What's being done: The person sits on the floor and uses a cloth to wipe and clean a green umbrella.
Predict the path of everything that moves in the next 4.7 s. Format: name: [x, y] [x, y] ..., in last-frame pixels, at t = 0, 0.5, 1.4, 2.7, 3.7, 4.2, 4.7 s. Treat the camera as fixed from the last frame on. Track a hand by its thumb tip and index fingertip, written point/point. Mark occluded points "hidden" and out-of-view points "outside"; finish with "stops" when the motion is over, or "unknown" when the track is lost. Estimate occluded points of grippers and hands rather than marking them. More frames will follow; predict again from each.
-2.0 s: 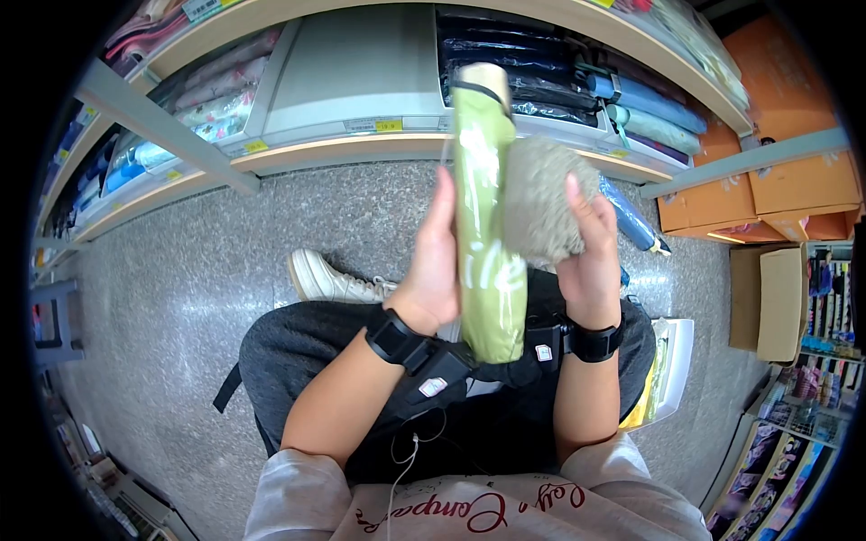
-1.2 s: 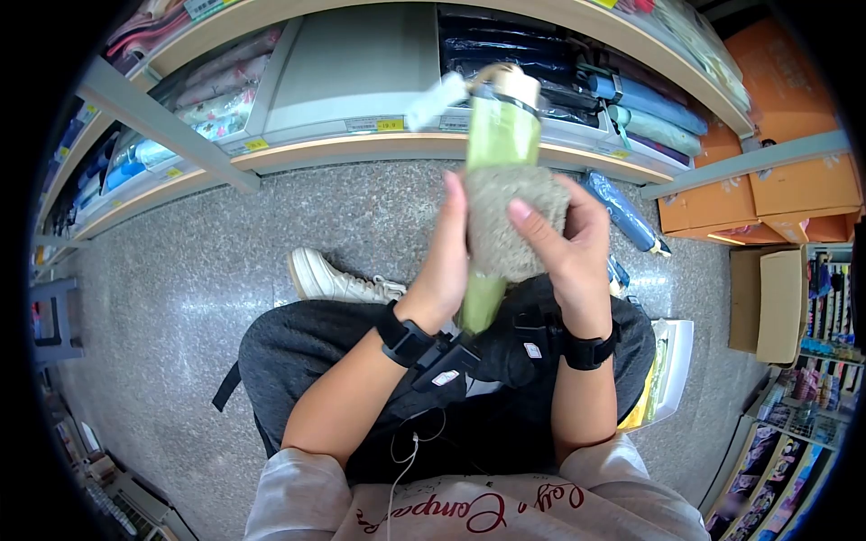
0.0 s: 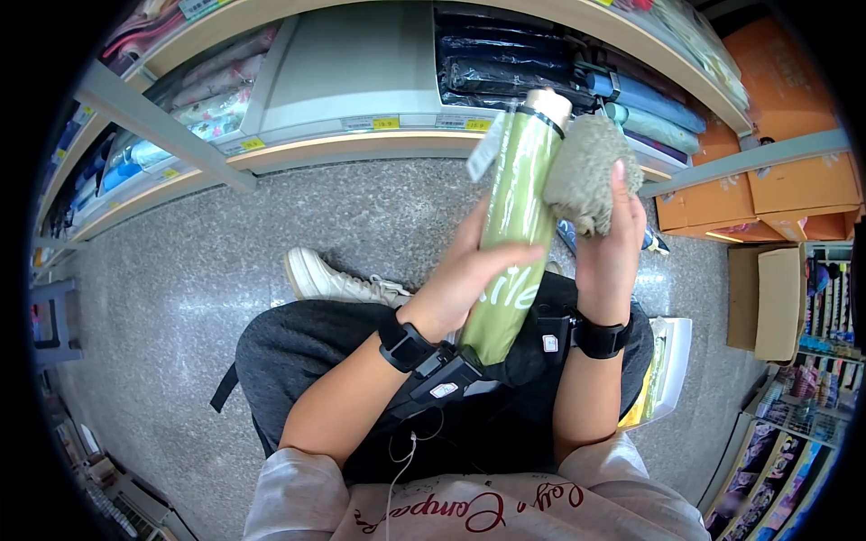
green folded umbrella in plastic sleeve: [516, 225] [461, 185] [395, 156] [425, 147] [499, 191] [477, 191] [465, 170]
gray fluffy cloth: [590, 173] [539, 200] [481, 282] [496, 256] [603, 177] [533, 203] [501, 239]
left hand: [530, 238]/[529, 197] [448, 164]/[477, 151] [340, 145]/[409, 127] [355, 139]/[434, 125] [454, 166]/[496, 144] [444, 166]/[477, 139] [420, 154]/[448, 130]
right hand: [619, 168]/[594, 158] [555, 186]/[537, 167] [479, 295]/[473, 234] [498, 247]/[491, 213] [635, 175]/[609, 152] [534, 191]/[538, 170] [491, 244]/[501, 214]

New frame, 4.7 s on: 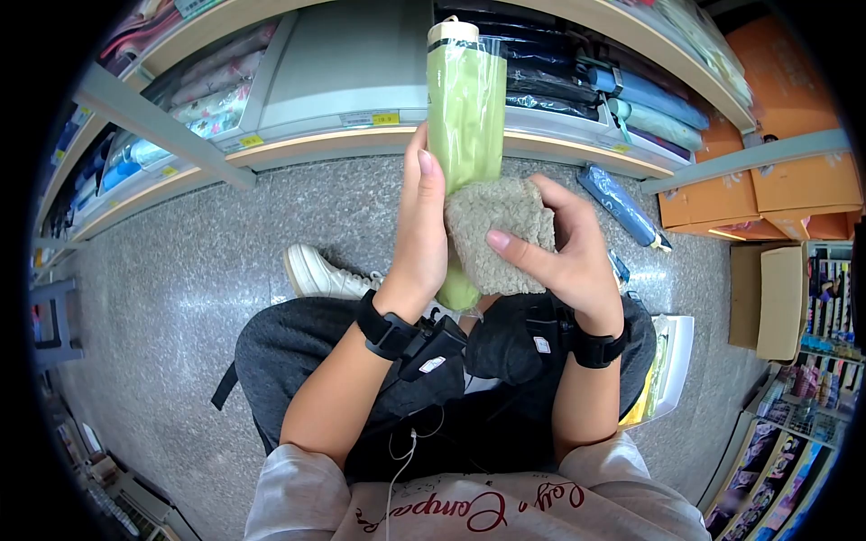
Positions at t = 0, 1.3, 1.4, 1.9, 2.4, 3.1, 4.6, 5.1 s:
green folded umbrella in plastic sleeve: [464, 165] [539, 219] [525, 210] [424, 160] [418, 170] [410, 144] [472, 201] [535, 235]
gray fluffy cloth: [501, 235] [621, 178] [603, 181] [516, 259] [506, 288] [492, 278] [551, 219] [614, 187]
left hand: [418, 149]/[447, 124] [529, 214]/[536, 187] [512, 199]/[524, 179] [354, 141]/[456, 139] [375, 141]/[449, 136] [450, 143]/[450, 139] [426, 158]/[506, 175] [515, 226]/[547, 272]
right hand: [490, 241]/[501, 210] [650, 174]/[618, 148] [631, 176]/[603, 154] [528, 240]/[503, 210] [515, 279]/[476, 238] [487, 279]/[491, 224] [583, 195]/[549, 173] [643, 185]/[597, 150]

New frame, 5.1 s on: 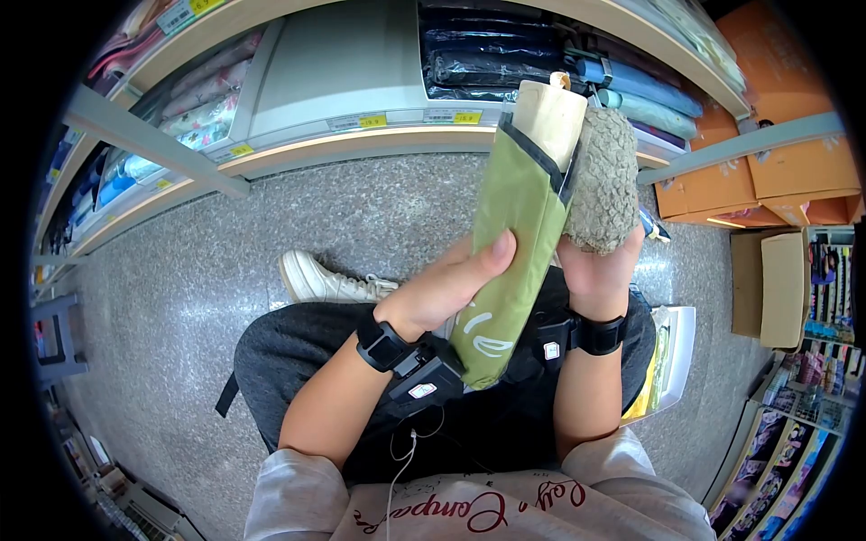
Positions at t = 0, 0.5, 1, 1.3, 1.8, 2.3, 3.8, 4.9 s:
green folded umbrella in plastic sleeve: [520, 233] [478, 202] [498, 209] [494, 206] [467, 191] [457, 191] [468, 188] [472, 215]
gray fluffy cloth: [602, 179] [574, 178] [587, 180] [589, 182] [577, 187] [595, 193] [652, 180] [668, 192]
left hand: [496, 225]/[536, 269] [494, 186]/[496, 216] [530, 229]/[516, 226] [522, 238]/[496, 215] [468, 211]/[450, 179] [474, 206]/[445, 179] [468, 204]/[442, 183] [456, 212]/[447, 187]
right hand: [632, 175]/[583, 142] [609, 166]/[582, 145] [622, 168]/[598, 148] [622, 171]/[601, 147] [605, 179]/[586, 150] [638, 187]/[602, 146] [659, 196]/[676, 166] [683, 229]/[685, 173]

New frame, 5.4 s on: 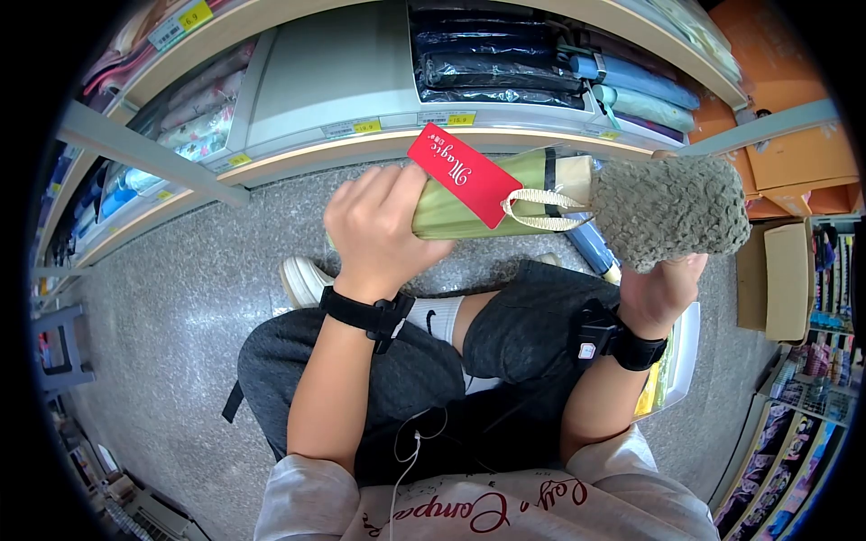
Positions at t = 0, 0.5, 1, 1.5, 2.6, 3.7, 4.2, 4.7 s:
gray fluffy cloth: [667, 208] [663, 212] [653, 198] [655, 193] [662, 179] [657, 184] [639, 187] [661, 188]
left hand: [442, 209]/[426, 176] [455, 203]/[428, 179] [451, 207]/[425, 182] [453, 217]/[436, 190] [473, 225]/[445, 201] [470, 221]/[444, 197] [468, 212]/[443, 185] [468, 217]/[440, 193]
right hand: [668, 243]/[686, 183] [668, 245]/[682, 184] [666, 234]/[668, 170] [672, 219]/[681, 173] [691, 201]/[679, 162] [674, 208]/[684, 169] [659, 213]/[666, 163] [681, 211]/[681, 178]

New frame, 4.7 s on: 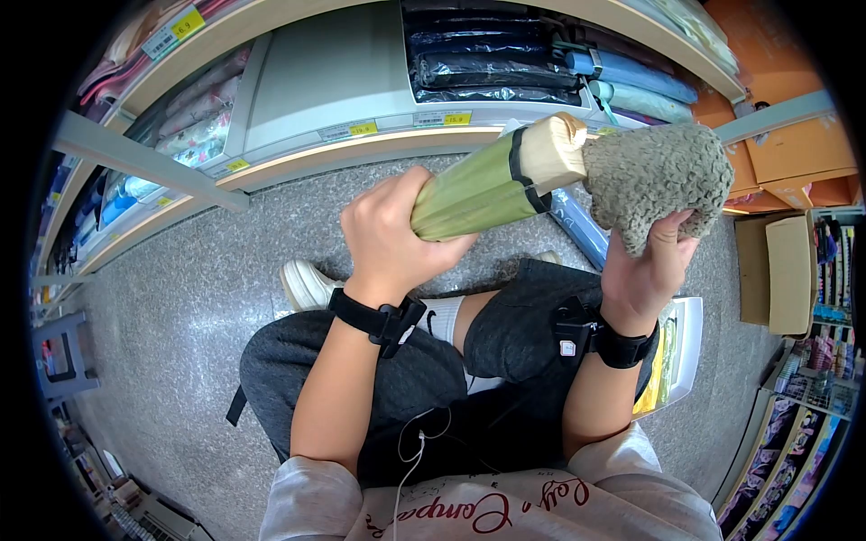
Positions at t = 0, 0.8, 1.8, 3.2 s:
right hand: [678, 206]/[678, 172] [665, 213]/[672, 162] [667, 201]/[676, 163] [660, 200]/[671, 157]

